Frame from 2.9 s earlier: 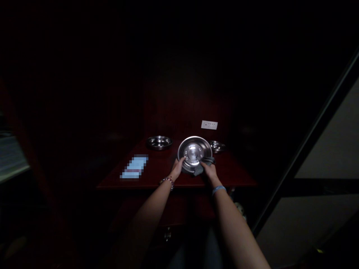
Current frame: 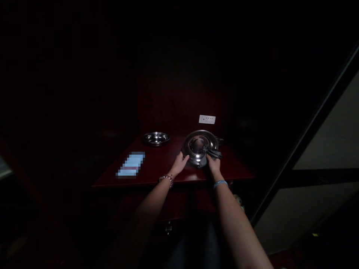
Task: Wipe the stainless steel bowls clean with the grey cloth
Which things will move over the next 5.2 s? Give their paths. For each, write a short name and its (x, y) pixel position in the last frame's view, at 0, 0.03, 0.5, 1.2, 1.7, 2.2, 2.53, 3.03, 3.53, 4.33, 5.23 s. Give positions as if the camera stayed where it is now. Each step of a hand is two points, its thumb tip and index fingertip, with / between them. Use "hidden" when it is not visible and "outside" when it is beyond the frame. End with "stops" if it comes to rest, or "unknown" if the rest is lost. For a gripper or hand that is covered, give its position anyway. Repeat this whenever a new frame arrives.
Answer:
large stainless steel bowl: (200, 147) (200, 148) (196, 147) (196, 152) stops
grey cloth: (208, 157) (208, 157) (209, 157) (211, 156) (215, 152) (216, 151) (216, 150) (215, 149) (207, 150) (205, 150) (191, 161)
left hand: (189, 155)/(189, 150) (187, 153)/(188, 150) (190, 153)/(189, 150) (185, 157)/(187, 153) (182, 156)/(183, 152) stops

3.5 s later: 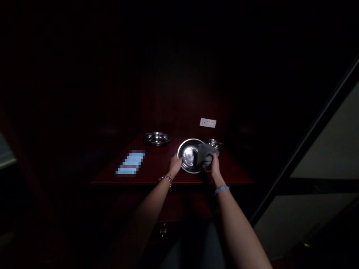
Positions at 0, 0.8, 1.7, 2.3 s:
grey cloth: (207, 154) (204, 154) (190, 164) (202, 162)
right hand: (210, 153)/(207, 153) (210, 154)/(208, 151) (189, 172)/(184, 164) (197, 171)/(195, 165)

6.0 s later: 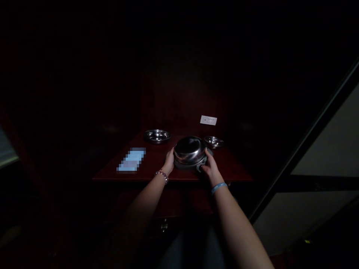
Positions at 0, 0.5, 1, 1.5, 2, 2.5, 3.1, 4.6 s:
grey cloth: (205, 160) (209, 157) (210, 154) (203, 150) (178, 154) (181, 151) (203, 150) (200, 144)
right hand: (203, 148)/(195, 150) (206, 154)/(202, 156) (211, 153)/(208, 153) (200, 155)/(200, 148) (179, 168)/(173, 156) (181, 164)/(175, 152) (201, 154)/(200, 152) (197, 150)/(199, 141)

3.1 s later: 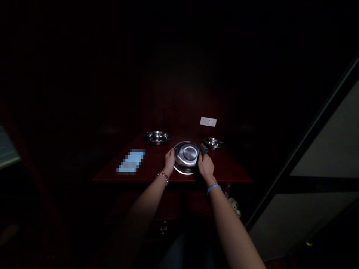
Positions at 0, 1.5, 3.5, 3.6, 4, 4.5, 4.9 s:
grey cloth: (203, 151) (200, 145) (196, 149) (199, 150) (204, 151) (201, 148) (195, 146)
right hand: (200, 155)/(200, 153) (197, 151)/(199, 142) (191, 157)/(195, 148) (195, 155)/(197, 149) (202, 152)/(201, 151) (199, 150)/(200, 146) (189, 153)/(190, 143)

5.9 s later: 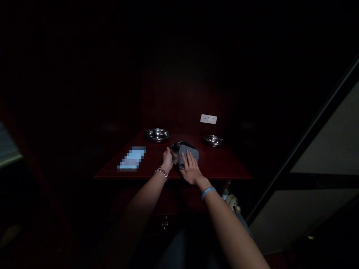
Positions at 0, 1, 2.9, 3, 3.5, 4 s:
grey cloth: (188, 155) (201, 148) (185, 160) (192, 161) (207, 154) (202, 146)
right hand: (180, 168)/(183, 154) (201, 151)/(200, 147) (186, 178)/(178, 165) (193, 177)/(185, 165) (205, 158)/(204, 153) (202, 147)/(200, 147)

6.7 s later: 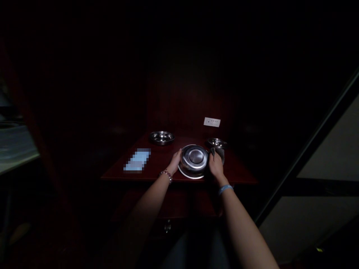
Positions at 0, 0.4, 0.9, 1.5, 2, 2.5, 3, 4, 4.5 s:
grey cloth: (218, 156) (217, 154) (206, 148) (194, 152) (192, 163) (221, 159) (212, 151) (217, 157) (220, 161)

